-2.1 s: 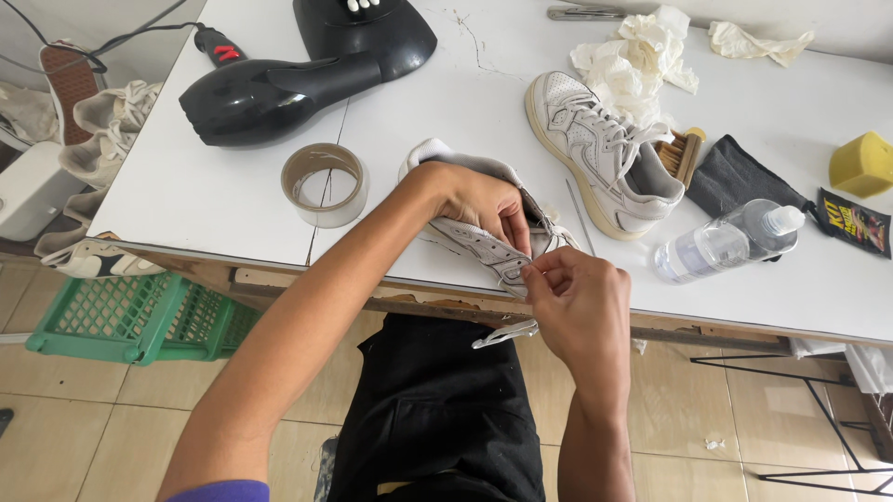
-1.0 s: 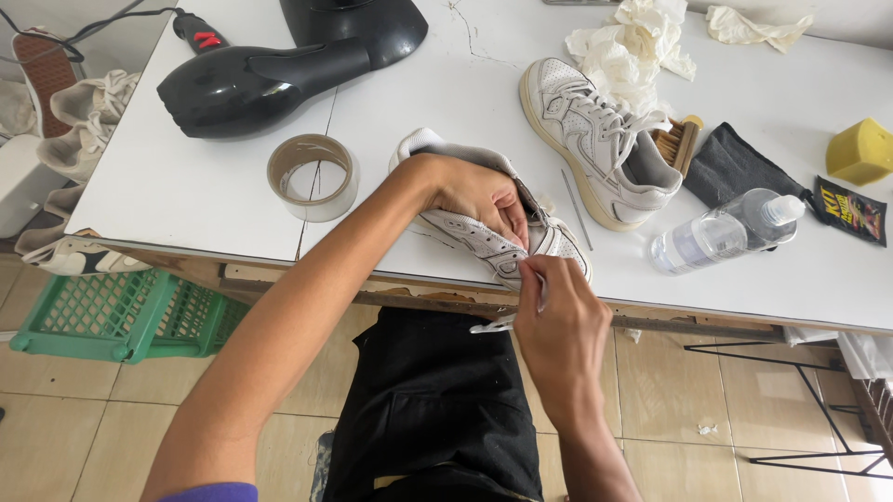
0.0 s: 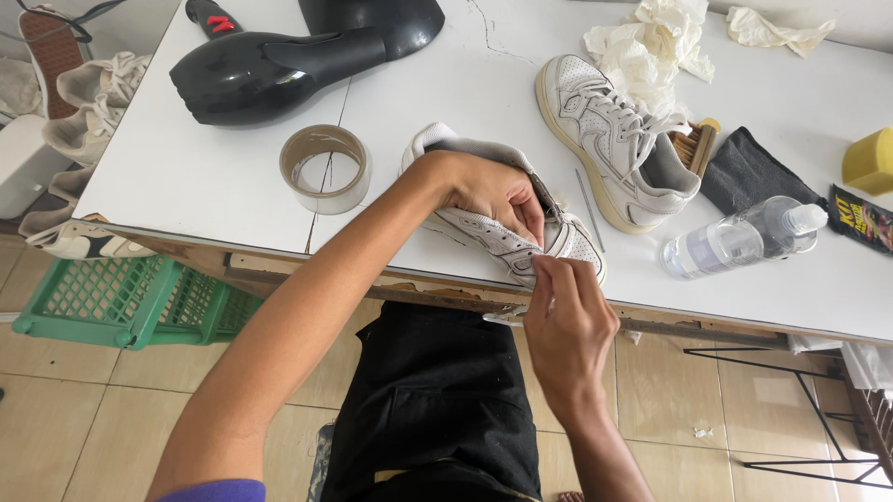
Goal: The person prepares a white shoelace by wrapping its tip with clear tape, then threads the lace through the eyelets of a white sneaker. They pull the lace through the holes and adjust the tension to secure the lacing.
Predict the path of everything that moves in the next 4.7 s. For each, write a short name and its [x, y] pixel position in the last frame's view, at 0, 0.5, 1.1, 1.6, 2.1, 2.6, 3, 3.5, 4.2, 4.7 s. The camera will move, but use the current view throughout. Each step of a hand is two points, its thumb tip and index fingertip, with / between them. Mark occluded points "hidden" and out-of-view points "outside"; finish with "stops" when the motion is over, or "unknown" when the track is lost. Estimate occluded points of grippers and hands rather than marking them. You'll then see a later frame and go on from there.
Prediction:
white shoelace: [515, 317] [533, 320] [529, 317] [535, 331] [551, 361] [564, 359] [561, 351] [539, 333] [517, 327] [522, 318]
left hand: [535, 246]/[545, 247] [533, 249]/[542, 250] [533, 244]/[538, 252] [569, 319]/[578, 308] [583, 353]/[585, 336] [590, 316]/[586, 311] [581, 303]/[582, 298] [560, 232]/[524, 254] [531, 249]/[542, 248] [529, 248]/[543, 247]
right hand: [545, 265]/[536, 261] [543, 264]/[543, 266] [545, 267]/[546, 270] [578, 298]/[571, 294] [601, 325]/[590, 338] [585, 316]/[587, 307] [581, 300]/[587, 291] [541, 275]/[547, 279] [544, 273]/[539, 284] [544, 268]/[550, 285]

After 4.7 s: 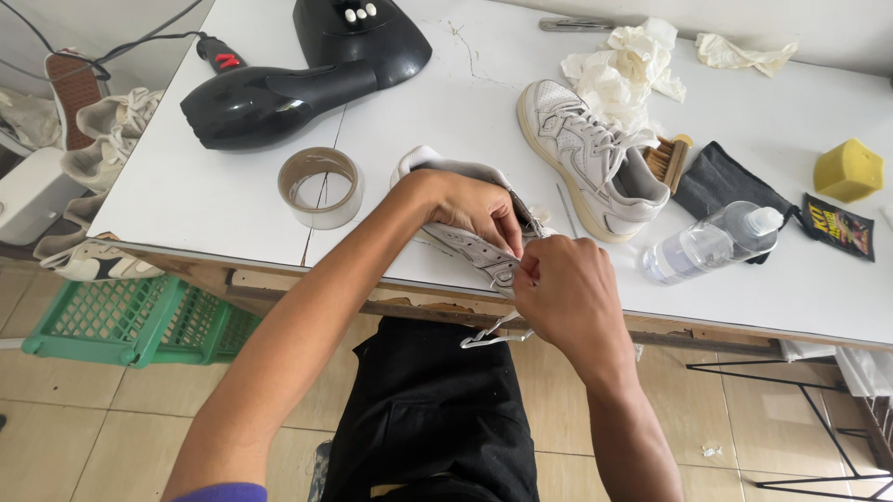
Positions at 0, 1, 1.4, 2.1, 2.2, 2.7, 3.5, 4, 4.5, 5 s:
white shoelace: [505, 322] [502, 328] [505, 326] [502, 326] [502, 323] [507, 332] [501, 332] [503, 332] [519, 323] [524, 315]
left hand: [513, 257]/[526, 256] [513, 259]/[526, 257] [517, 259]/[526, 257] [520, 260]/[527, 261] [519, 260]/[526, 260] [516, 258]/[524, 258] [515, 262]/[524, 261] [515, 259]/[523, 260] [538, 243]/[517, 258] [518, 280]/[513, 254]
right hand: [525, 274]/[531, 289] [522, 278]/[515, 295] [512, 276]/[510, 290] [522, 273]/[518, 278] [520, 275]/[515, 282] [523, 279]/[519, 281] [524, 278]/[516, 277] [522, 275]/[515, 276] [519, 278]/[519, 275] [528, 307]/[530, 272]

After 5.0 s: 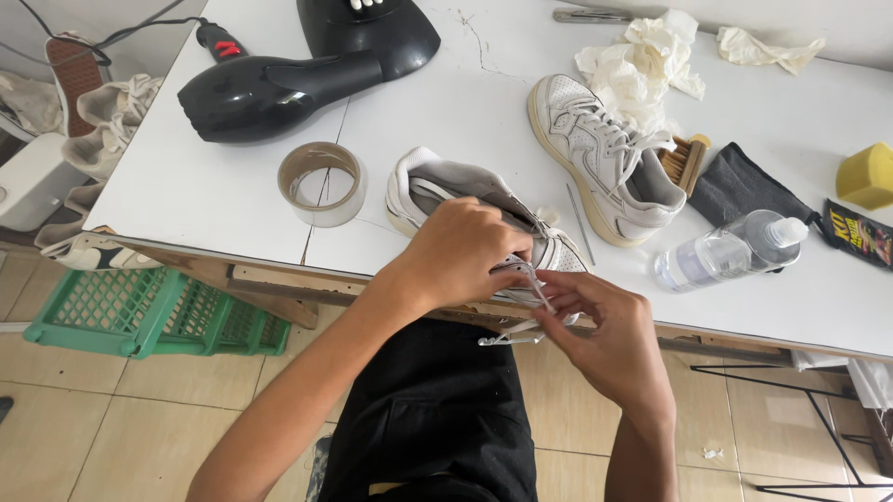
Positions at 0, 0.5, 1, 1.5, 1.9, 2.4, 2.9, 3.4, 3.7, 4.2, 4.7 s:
white shoelace: [530, 322] [531, 332] [527, 343] [529, 354] [523, 352] [530, 349] [533, 346] [551, 340] [551, 333] [541, 333] [529, 332]
left hand: [525, 285]/[520, 257] [546, 326]/[560, 280] [552, 320]/[554, 307] [554, 329]/[556, 320] [551, 336]/[556, 320] [554, 302]/[544, 309] [560, 323]/[565, 316] [575, 292]/[574, 296] [577, 285]/[570, 288] [568, 299]/[565, 302] [535, 251]/[515, 265]
right hand: [535, 315]/[538, 278] [553, 297]/[551, 288] [559, 315]/[569, 303] [555, 323]/[570, 321] [553, 328]/[558, 327] [549, 310]/[557, 309] [564, 322]/[557, 317] [583, 284]/[581, 289] [580, 282]/[582, 277] [571, 299]/[571, 303] [541, 286]/[540, 299]

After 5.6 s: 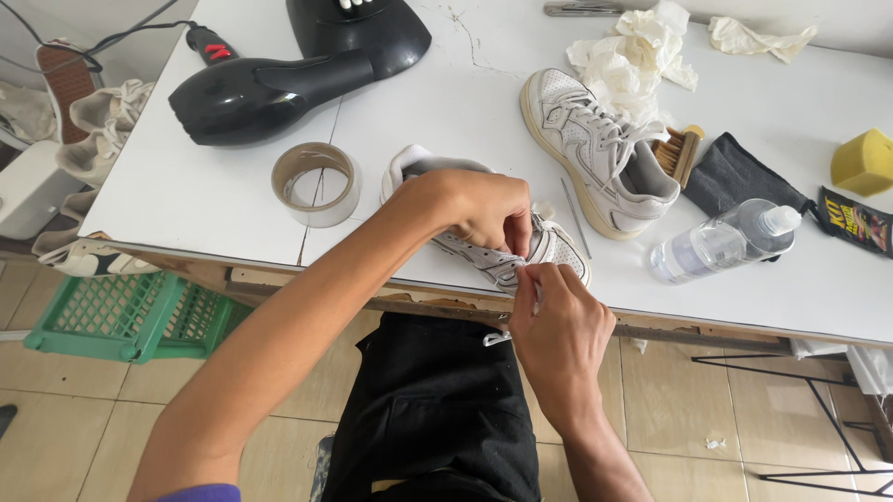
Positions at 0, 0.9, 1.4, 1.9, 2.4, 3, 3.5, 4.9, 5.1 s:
white shoelace: [505, 330] [527, 325] [524, 319] [525, 320] [492, 301] [491, 302] [497, 312] [498, 303] [497, 299]
left hand: [499, 258]/[522, 265] [508, 260]/[524, 266] [513, 262]/[512, 267] [539, 273]/[514, 255] [489, 291]/[490, 270] [503, 305]/[487, 277] [500, 307]/[491, 278] [497, 289]/[491, 277] [498, 302]/[488, 287]
right hand: [526, 269]/[523, 278] [525, 279]/[528, 276] [518, 287]/[530, 277] [516, 315]/[526, 277] [510, 286]/[497, 290] [503, 288]/[496, 296] [508, 274]/[505, 279] [523, 287]/[527, 276] [493, 302]/[509, 304]

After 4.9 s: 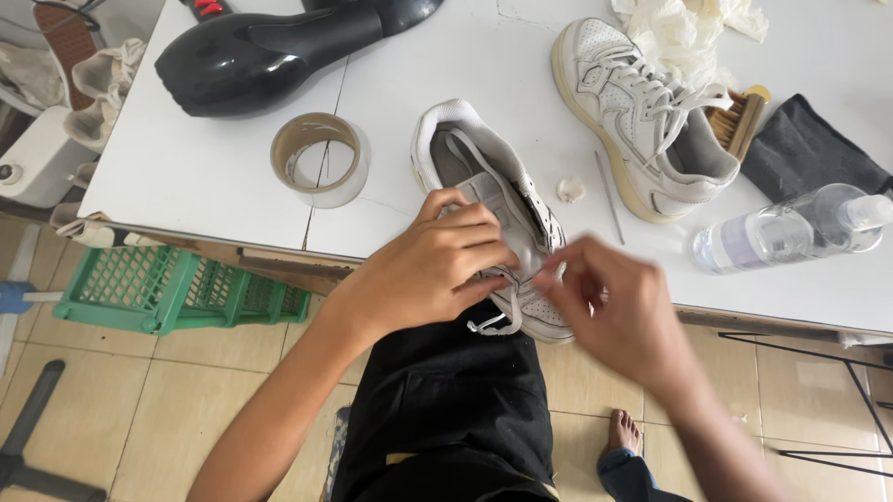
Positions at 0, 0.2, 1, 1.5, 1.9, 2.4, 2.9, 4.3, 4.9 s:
white shoelace: [513, 300] [513, 295] [506, 305] [499, 305] [497, 306] [493, 308] [493, 298] [466, 291] [468, 299]
left hand: [513, 285]/[507, 271] [513, 298]/[502, 281] [500, 277]/[498, 283] [502, 281]/[506, 277] [502, 300]/[504, 285] [510, 322]/[507, 284] [488, 320]/[504, 282] [435, 278]/[468, 274] [458, 302]/[447, 313]
right hand: [543, 282]/[547, 270] [508, 300]/[526, 303] [512, 282]/[500, 280] [518, 283]/[520, 286] [516, 292]/[508, 292] [506, 279]/[518, 298] [515, 279]/[504, 267] [485, 285]/[486, 297] [491, 293]/[469, 296]

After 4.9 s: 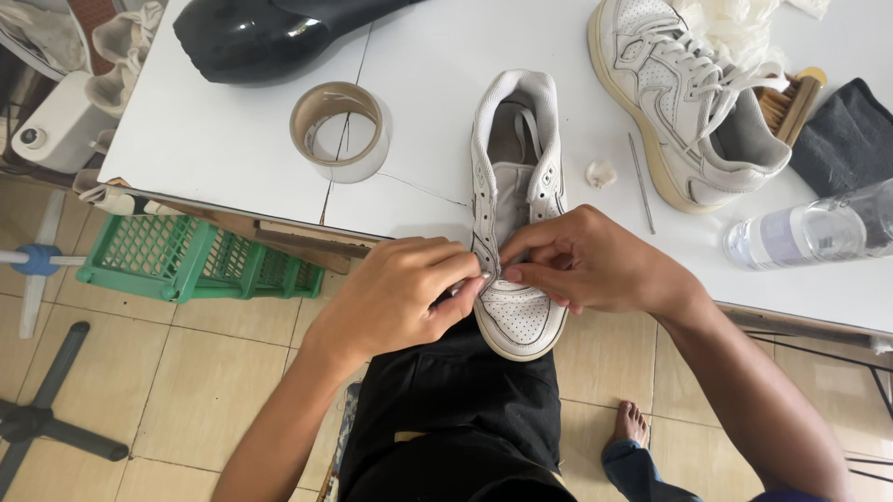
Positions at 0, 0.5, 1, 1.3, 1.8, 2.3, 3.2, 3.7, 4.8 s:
white sneaker with open eyelets: [518, 215] [514, 215] [511, 211] [512, 212] [513, 209] [500, 214] [511, 206] [511, 207] [521, 213]
white shoelace: [491, 279] [484, 278] [480, 268] [474, 262] [477, 265] [470, 265] [514, 266] [514, 253] hidden
left hand: [481, 282]/[469, 293] [496, 308]/[493, 262] [480, 292]/[484, 259] [476, 287]/[480, 256] [485, 288]/[492, 247] [469, 298]/[484, 252] [473, 300]/[475, 238] [476, 426]/[490, 391] [542, 269]/[508, 240]
right hand: [516, 275]/[492, 277] [497, 274]/[496, 285] [502, 262]/[491, 263] [517, 253]/[496, 257] [488, 263]/[484, 273] [479, 277]/[482, 283] [624, 275]/[612, 263] [562, 298]/[569, 271] unknown

